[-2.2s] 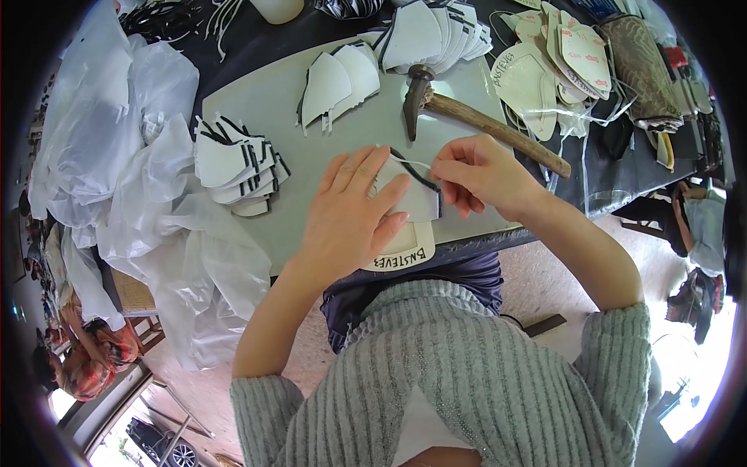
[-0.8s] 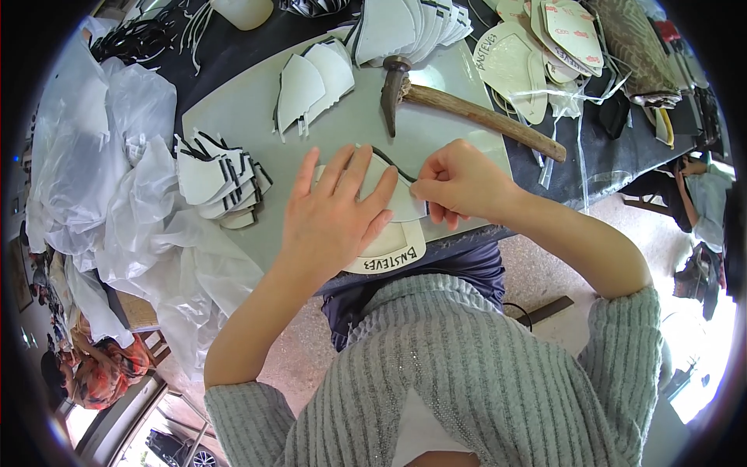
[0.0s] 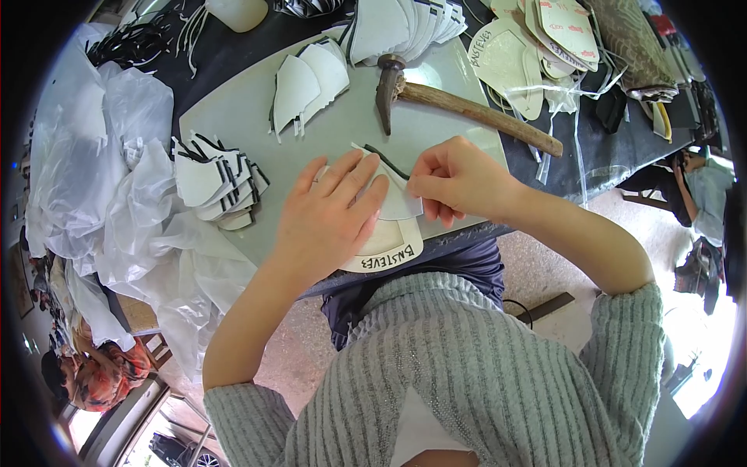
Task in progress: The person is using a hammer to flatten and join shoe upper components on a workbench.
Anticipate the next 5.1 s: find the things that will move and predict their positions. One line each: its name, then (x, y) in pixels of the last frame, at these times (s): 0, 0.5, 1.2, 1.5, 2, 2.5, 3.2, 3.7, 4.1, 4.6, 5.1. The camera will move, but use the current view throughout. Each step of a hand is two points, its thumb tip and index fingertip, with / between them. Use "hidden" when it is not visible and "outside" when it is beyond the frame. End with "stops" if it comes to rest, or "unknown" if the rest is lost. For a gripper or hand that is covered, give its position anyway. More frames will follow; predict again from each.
white shoe upper piece with black trim: (388, 190) (389, 189) (389, 189) (390, 189) (389, 186) (382, 182) (327, 186) (383, 177) (388, 179) stops
cream cardboard template with lettering: (383, 239) (383, 239) (383, 239) (383, 239) (383, 239) (383, 239) (389, 179) stops
left hand: (370, 211)/(381, 180) (372, 210)/(383, 172) (370, 212)/(398, 181) (374, 209)/(401, 182) (372, 206)/(395, 179) (394, 197)/(360, 164) (334, 185)/(319, 182) (391, 184)/(366, 188) (392, 189)/(369, 190) (395, 187)/(376, 192) (400, 190)/(387, 203)
right hand: (412, 187)/(422, 199) (413, 193)/(427, 205) (426, 187)/(438, 199) (428, 186)/(440, 194) (469, 212)/(429, 178) (446, 204)/(428, 172) (430, 239)/(417, 205) (428, 238)/(426, 208) (430, 239)/(428, 210) (432, 239)/(429, 214) (428, 240)/(421, 211)

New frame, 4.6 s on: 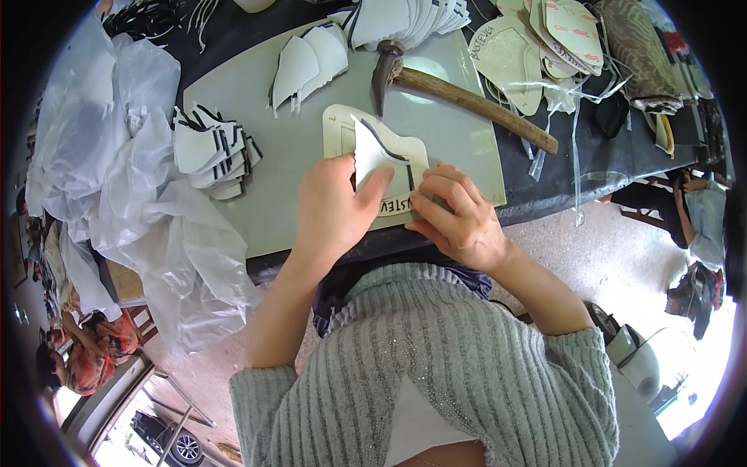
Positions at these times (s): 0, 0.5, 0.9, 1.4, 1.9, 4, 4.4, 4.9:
wooden-handled hammer: (451, 93) (451, 93) (451, 93) (451, 93) (451, 93) (436, 179) (438, 175) (442, 173)
white shoe upper piece with black trim: (379, 162) (380, 164) (374, 166) (332, 199) (312, 185) (356, 200) (357, 199) (351, 204)
cream cardboard template with lettering: (379, 161) (379, 161) (379, 161) (364, 187) (335, 180) (356, 194) (356, 194) (348, 199)
left hand: (384, 171)/(365, 175) (389, 174)/(375, 187) (349, 171)/(337, 177) (339, 197)/(318, 210) (317, 172)/(299, 154) (345, 198)/(355, 183) (345, 201)/(355, 184) (337, 204)/(349, 186)
right hand: (418, 226)/(415, 199) (414, 227)/(408, 196) (416, 228)/(403, 195) (395, 241)/(394, 201) (352, 206)/(344, 180) (407, 187)/(435, 176) stops

